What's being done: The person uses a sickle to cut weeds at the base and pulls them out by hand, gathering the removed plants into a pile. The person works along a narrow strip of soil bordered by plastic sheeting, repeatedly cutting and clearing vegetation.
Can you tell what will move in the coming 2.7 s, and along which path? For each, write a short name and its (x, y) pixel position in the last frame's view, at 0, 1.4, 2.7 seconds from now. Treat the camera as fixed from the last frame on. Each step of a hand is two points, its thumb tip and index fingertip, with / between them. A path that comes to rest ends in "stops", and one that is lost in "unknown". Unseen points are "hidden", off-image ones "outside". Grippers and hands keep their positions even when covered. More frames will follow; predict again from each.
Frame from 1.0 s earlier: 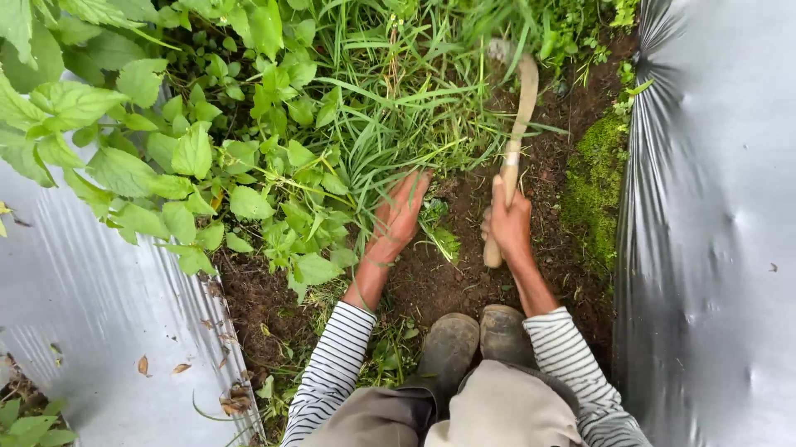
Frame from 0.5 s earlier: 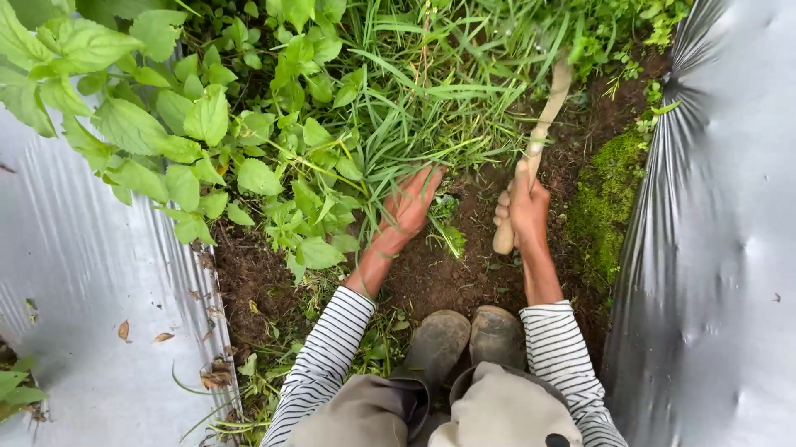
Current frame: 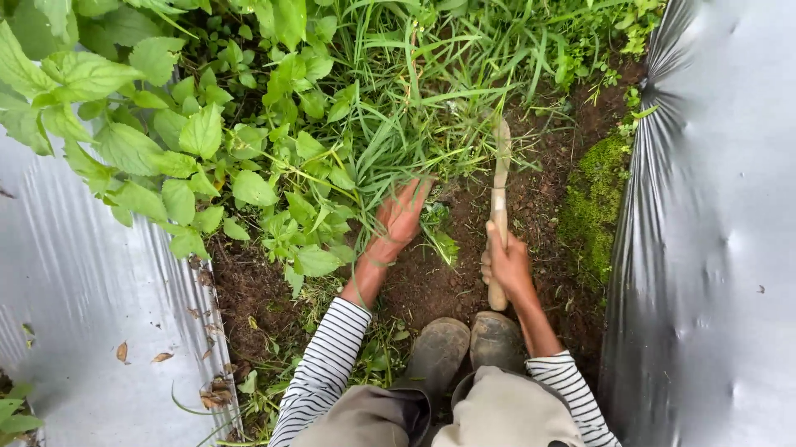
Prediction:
sickle with wooden handle: (499, 194) (508, 219) (567, 201)
left hand: (402, 195)/(417, 176) (390, 202)/(415, 167) (456, 182)/(459, 168)
right hand: (494, 218)/(484, 235) (501, 244)/(497, 269) (537, 255)/(528, 273)

